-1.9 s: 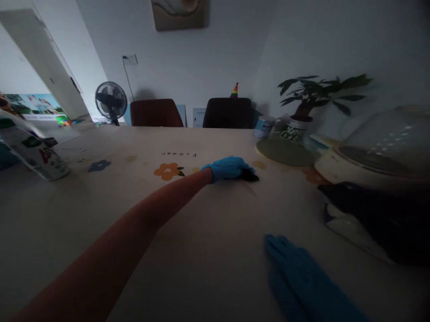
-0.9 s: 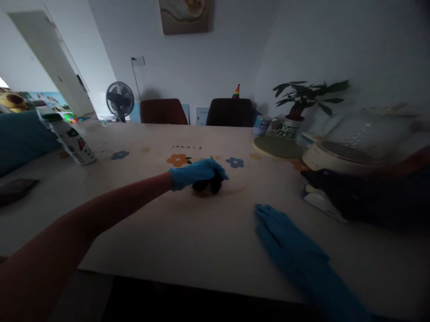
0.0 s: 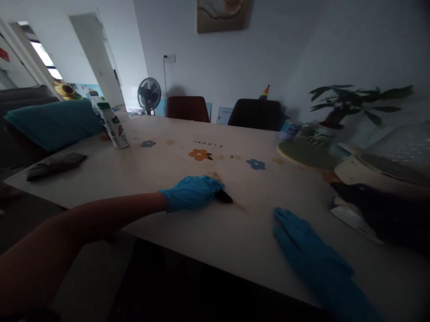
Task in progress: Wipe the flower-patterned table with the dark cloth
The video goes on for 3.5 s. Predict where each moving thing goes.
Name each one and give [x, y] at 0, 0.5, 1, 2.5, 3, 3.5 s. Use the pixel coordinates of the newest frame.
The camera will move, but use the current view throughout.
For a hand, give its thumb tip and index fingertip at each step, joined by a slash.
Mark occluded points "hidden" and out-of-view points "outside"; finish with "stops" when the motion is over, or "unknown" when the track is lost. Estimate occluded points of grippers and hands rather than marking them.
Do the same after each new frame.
dark cleaning cloth: [223, 196] [162, 167] hidden [139, 147] [148, 160] [221, 187]
left hand: [211, 192]/[221, 186] [162, 162]/[165, 162] [226, 179]/[227, 182] [141, 147]/[142, 153] [146, 161]/[150, 159] [220, 191]/[224, 177]

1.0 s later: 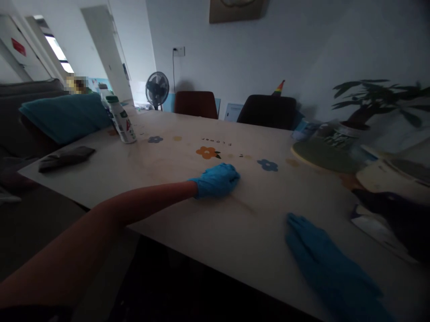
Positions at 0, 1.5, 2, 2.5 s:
dark cleaning cloth: hidden [146, 142] [154, 156] [229, 188]
left hand: [235, 179]/[235, 182] [147, 142]/[148, 149] [153, 157]/[157, 155] [227, 191]/[232, 177]

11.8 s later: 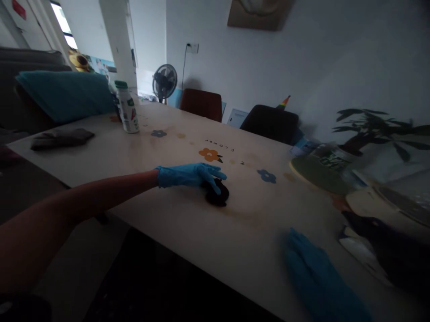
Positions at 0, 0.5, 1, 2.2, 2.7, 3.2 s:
dark cleaning cloth: [217, 194] [216, 191] [191, 182] [180, 129] [180, 150] [181, 176]
left hand: [206, 188]/[216, 191] [146, 124]/[153, 120] [140, 119]/[144, 118] unknown

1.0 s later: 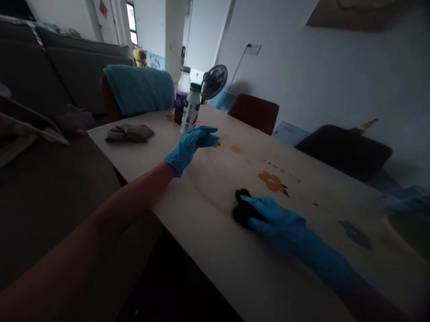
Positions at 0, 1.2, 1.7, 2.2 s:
dark cleaning cloth: [245, 211] [233, 140] [232, 165] [230, 198]
right hand: [248, 214]/[240, 196] [234, 139]/[236, 144] unknown

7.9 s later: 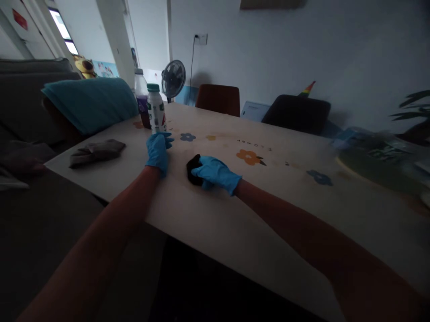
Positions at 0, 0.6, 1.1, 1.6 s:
dark cleaning cloth: hidden [274, 201] [306, 197] [297, 175]

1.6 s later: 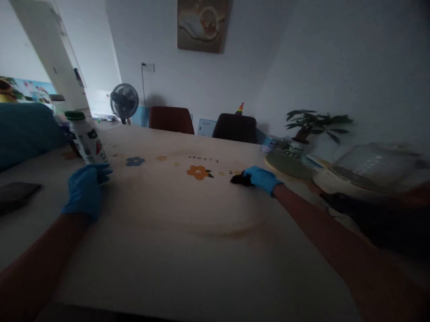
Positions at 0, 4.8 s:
dark cleaning cloth: [240, 180] [242, 215]
right hand: [252, 181]/[242, 178] [252, 221]/[248, 222]

